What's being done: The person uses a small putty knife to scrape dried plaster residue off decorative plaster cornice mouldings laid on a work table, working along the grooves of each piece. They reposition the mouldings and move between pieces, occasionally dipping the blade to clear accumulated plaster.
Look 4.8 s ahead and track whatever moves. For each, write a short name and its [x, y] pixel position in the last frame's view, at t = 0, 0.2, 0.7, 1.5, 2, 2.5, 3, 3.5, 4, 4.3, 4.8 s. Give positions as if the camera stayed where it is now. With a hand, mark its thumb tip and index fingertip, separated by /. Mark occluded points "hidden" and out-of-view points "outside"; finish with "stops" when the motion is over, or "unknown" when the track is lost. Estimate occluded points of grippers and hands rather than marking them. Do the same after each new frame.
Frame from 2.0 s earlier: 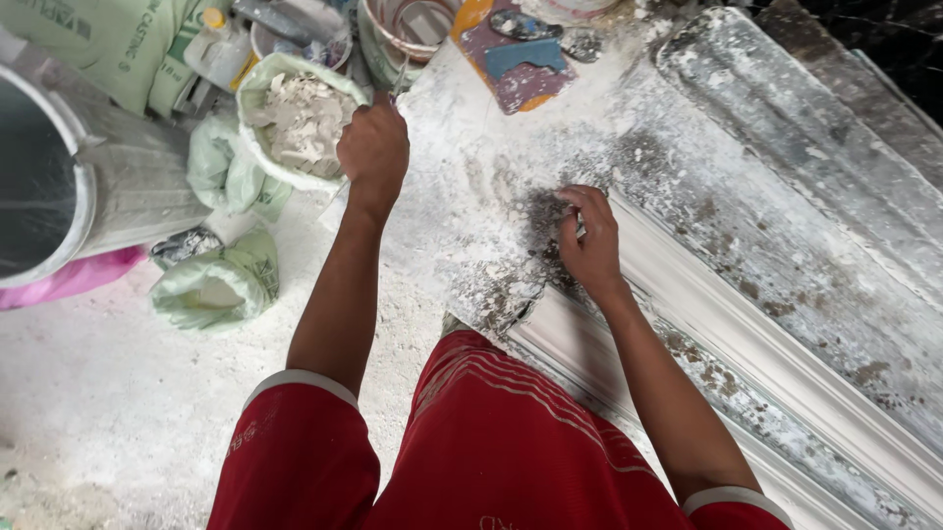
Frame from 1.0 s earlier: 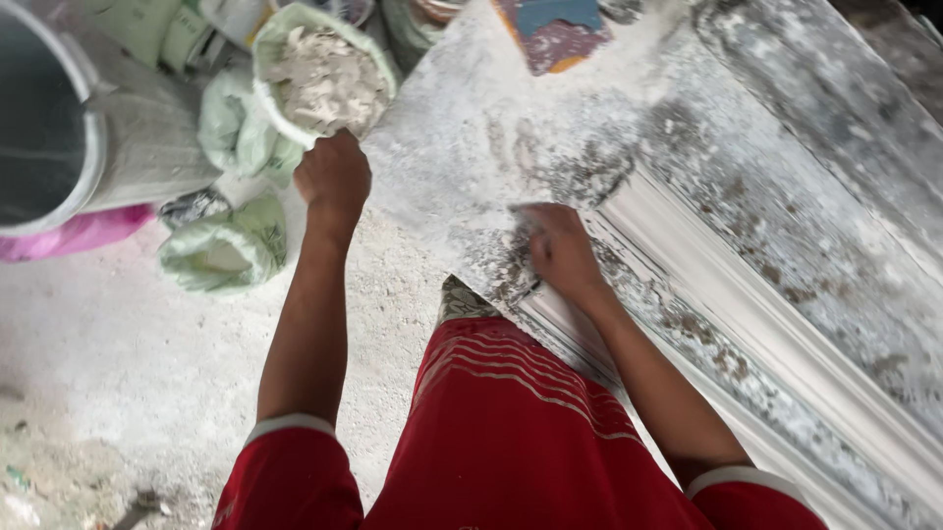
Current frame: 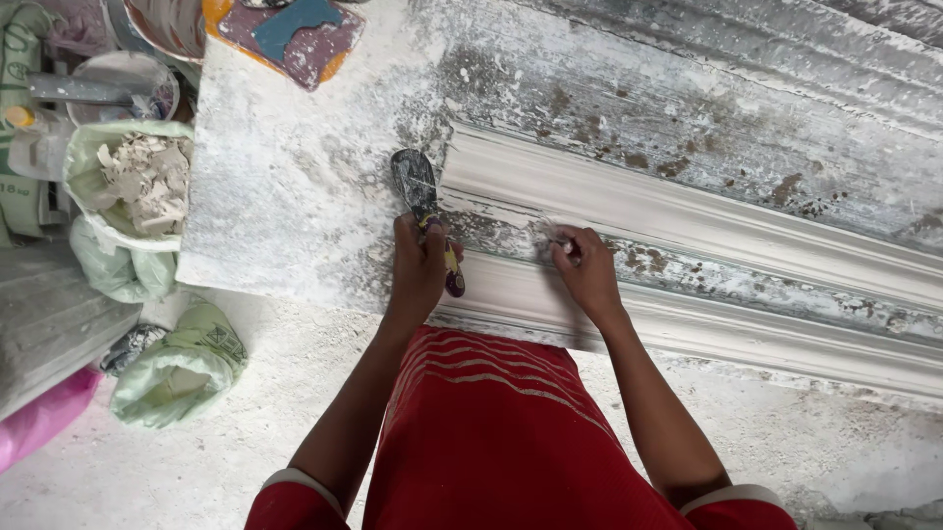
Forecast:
small putty knife with purple and yellow handle: [427, 216] [456, 235] [540, 281] [544, 281] [544, 278] [510, 269] [439, 263] [372, 254] [507, 258] [507, 256] [503, 268]
left hand: [437, 228]/[428, 220] [469, 241]/[459, 245] [520, 293]/[515, 285] [516, 312]/[521, 277] [521, 288]/[516, 270] [475, 290]/[475, 263] [449, 285]/[454, 269] [377, 284]/[356, 257] [491, 274]/[501, 245] [489, 272]/[494, 244] [484, 289]/[483, 269]
right hand: [551, 248]/[558, 230] [560, 256]/[560, 228] [560, 310]/[545, 272] [562, 299]/[549, 275] [562, 297]/[549, 272] [522, 284]/[508, 264] [469, 310]/[461, 271] [522, 318]/[511, 300] [574, 359]/[571, 345] [579, 367]/[578, 355] [583, 354]/[587, 345]

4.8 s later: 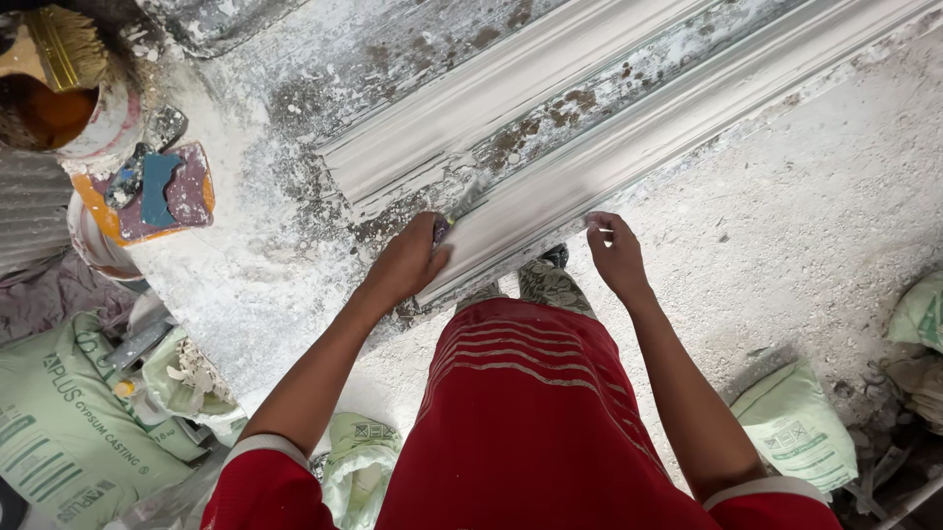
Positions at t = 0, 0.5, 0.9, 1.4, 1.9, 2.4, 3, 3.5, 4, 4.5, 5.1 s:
small putty knife with purple and yellow handle: [451, 218] [448, 222] [461, 213] [503, 188] [515, 182] [661, 93] outside outside outside outside outside
left hand: [449, 248]/[439, 233] [426, 238]/[435, 219] [429, 224]/[451, 209] [478, 201]/[494, 185] [486, 196]/[500, 180] [635, 100]/[641, 91] outside outside outside outside outside
right hand: [590, 227]/[591, 216] [590, 219]/[626, 186] [594, 214]/[630, 180] [594, 217]/[623, 178] [588, 224]/[615, 187] [680, 173]/[708, 136] [831, 93]/[864, 51] outside outside outside outside

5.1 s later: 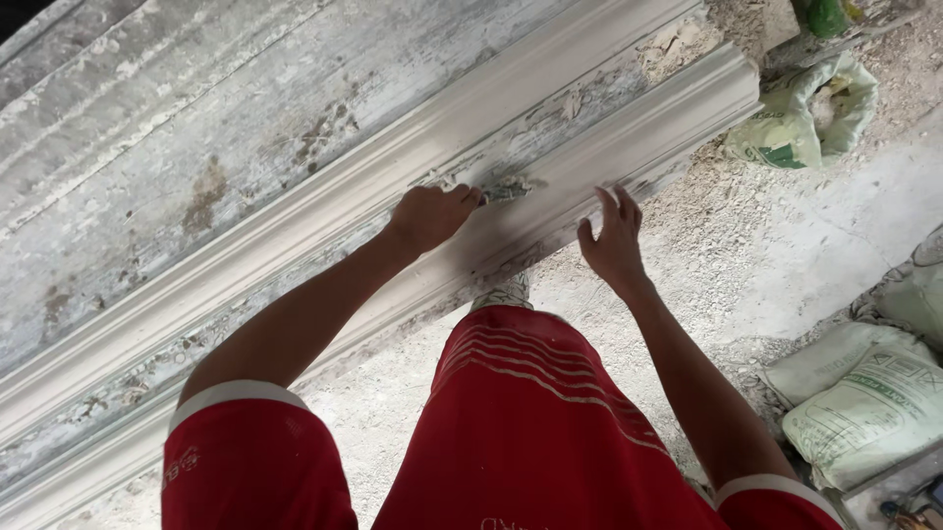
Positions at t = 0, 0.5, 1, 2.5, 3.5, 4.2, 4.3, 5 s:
small putty knife with purple and yellow handle: [489, 196] [489, 198] [557, 156] outside outside [448, 136] [440, 228] [339, 440]
left hand: [460, 211]/[471, 190] [455, 215]/[477, 190] [525, 171]/[541, 152] outside outside [470, 178]/[434, 156] [466, 249]/[433, 243] [360, 437]/[349, 450]
right hand: [583, 221]/[598, 187] [622, 196]/[638, 161] [661, 170]/[676, 134] [718, 171]/[731, 144] [692, 139]/[698, 110] [632, 141]/[626, 117] [586, 158]/[574, 137] [361, 380]/[360, 366]

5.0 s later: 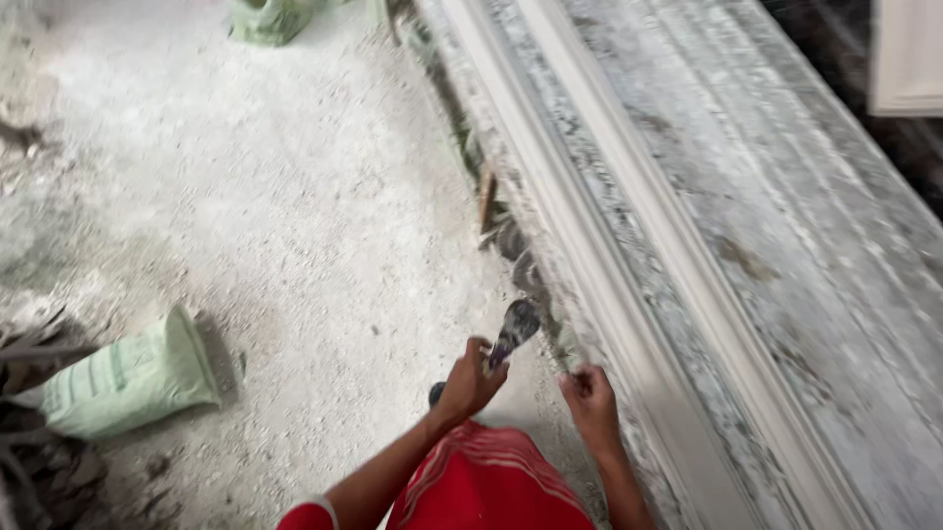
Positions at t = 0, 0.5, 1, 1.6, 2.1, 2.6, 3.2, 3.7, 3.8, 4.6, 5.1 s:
small putty knife with purple and yellow handle: [505, 342] [378, 244] [381, 115] outside outside outside outside outside outside outside outside
left hand: [507, 364]/[489, 346] [381, 255]/[388, 259] [379, 122]/[381, 130] [419, 9]/[408, 3] outside outside outside outside outside outside/[390, 2] outside
right hand: [562, 376]/[570, 374] [461, 250]/[466, 244] [426, 95]/[428, 107] [459, 30]/[462, 30] [446, 22]/[459, 2] [444, 26]/[456, 1] [443, 21]/[455, 1] [443, 24]/[457, 6] [443, 21]/[457, 5] [465, 43]/[475, 38] [445, 94]/[457, 91]

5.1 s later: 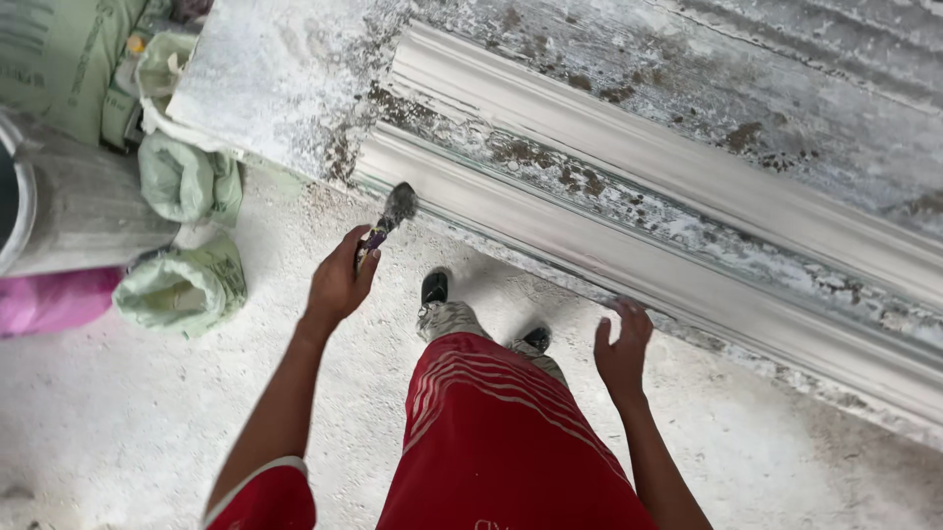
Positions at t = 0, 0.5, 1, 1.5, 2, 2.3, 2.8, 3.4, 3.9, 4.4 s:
small putty knife with purple and yellow handle: [385, 225] [381, 201] [390, 197] [393, 200] [422, 211] [495, 240] [512, 247] [691, 317] [698, 319] [841, 390]
left hand: [375, 254]/[366, 228] [351, 213]/[371, 210] [360, 207]/[380, 208] [370, 212]/[394, 215] [398, 220]/[423, 223] [475, 249]/[488, 250] [487, 256]/[503, 253] [664, 326]/[683, 325] [678, 333]/[687, 323] [816, 398]/[823, 396]
right hand: [603, 322]/[607, 304] [581, 300]/[629, 294] [579, 304]/[632, 296] [587, 304]/[621, 295] [585, 311]/[618, 298] [587, 309]/[618, 295] [579, 316]/[618, 294] [650, 378]/[663, 358] [750, 401]/[770, 383] [800, 441]/[829, 430]

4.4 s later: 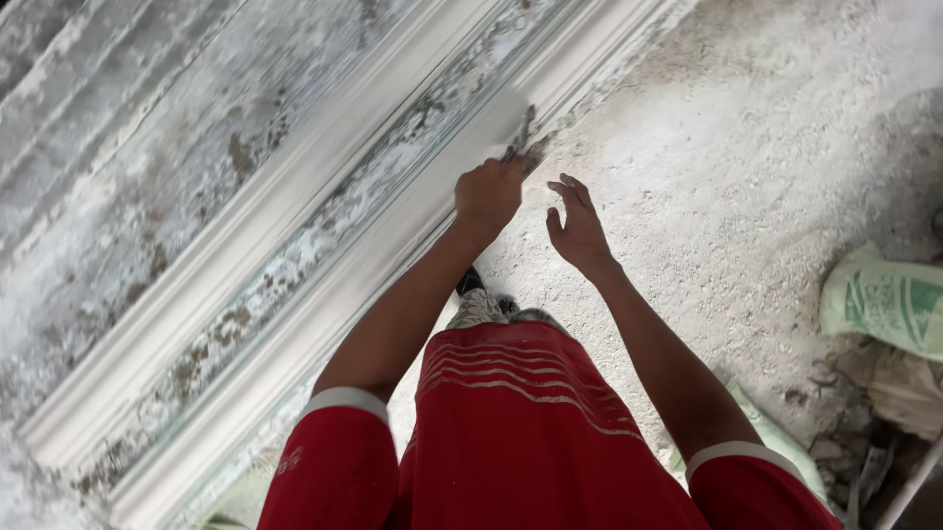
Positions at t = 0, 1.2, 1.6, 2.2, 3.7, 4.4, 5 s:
small putty knife with purple and yellow handle: [514, 149] outside outside outside outside outside outside
left hand: [513, 176]/[518, 163] outside outside outside outside outside outside
right hand: [548, 206]/[546, 177] [772, 25]/outside outside outside outside outside outside

